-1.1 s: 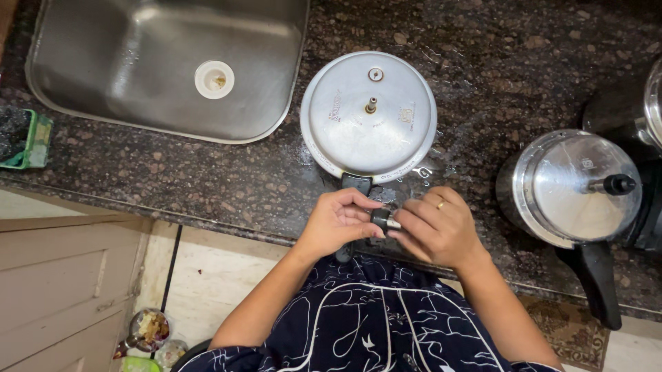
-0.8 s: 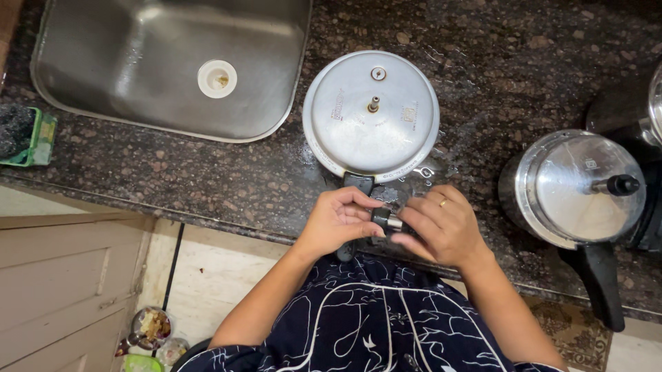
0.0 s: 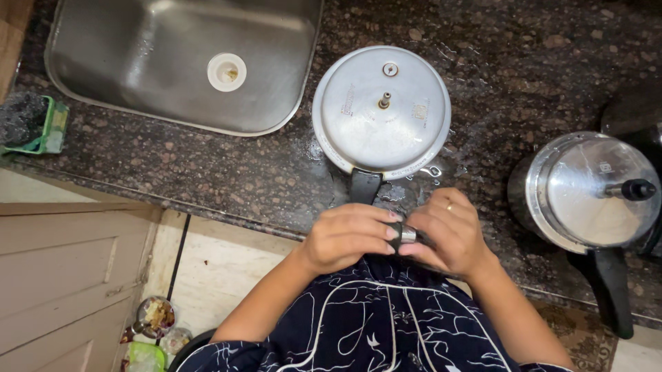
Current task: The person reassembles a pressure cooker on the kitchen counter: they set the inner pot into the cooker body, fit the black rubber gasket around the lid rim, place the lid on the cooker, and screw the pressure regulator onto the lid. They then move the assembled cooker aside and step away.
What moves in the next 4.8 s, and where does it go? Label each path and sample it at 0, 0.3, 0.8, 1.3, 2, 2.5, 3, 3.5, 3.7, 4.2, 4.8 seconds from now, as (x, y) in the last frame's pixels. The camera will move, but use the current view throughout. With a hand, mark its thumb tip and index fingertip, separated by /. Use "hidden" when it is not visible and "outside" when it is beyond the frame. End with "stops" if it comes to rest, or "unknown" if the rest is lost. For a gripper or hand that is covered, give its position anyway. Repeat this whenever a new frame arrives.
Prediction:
black and steel pressure regulator: (400, 234) (393, 225) (394, 215) (396, 216) (395, 217) (396, 220) (396, 221) (395, 220) (394, 220) (392, 220) (382, 212)
left hand: (382, 241)/(387, 240) (386, 240)/(393, 199) (388, 230)/(392, 199) (393, 233)/(395, 201) (389, 232)/(392, 203) (390, 235)/(393, 205) (389, 234)/(394, 206) (388, 235)/(392, 205) (387, 235)/(393, 206) (385, 236)/(390, 205) (375, 229)/(378, 198)
right hand: (395, 253)/(411, 220) (395, 242)/(410, 218) (408, 226)/(407, 206) (408, 223)/(411, 209) (409, 224)/(411, 208) (409, 226)/(409, 210) (405, 224)/(408, 210) (414, 222)/(408, 210) (411, 224)/(408, 211) (420, 218)/(407, 207) (497, 176)/(505, 171)

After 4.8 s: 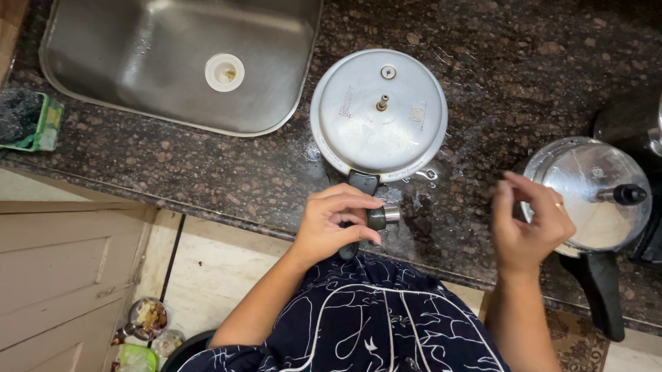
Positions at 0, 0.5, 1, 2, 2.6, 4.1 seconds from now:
black and steel pressure regulator: (382, 216) (333, 144) (339, 101) hidden (338, 103) (607, 14)
matte aluminium pressure cooker with lid: (379, 115) (379, 115) (379, 115) (379, 115) (379, 115) (557, 57)
left hand: (374, 233)/(378, 202) (344, 160)/(335, 126) (343, 120)/(349, 86) (336, 131)/(360, 130) (337, 124)/(377, 88) (272, 164)/(267, 147)
right hand: (495, 183)/(503, 178) (460, 195)/(479, 161) (420, 185)/(430, 151) (412, 184)/(417, 155) (401, 200)/(403, 182) (480, 132)/(480, 134)

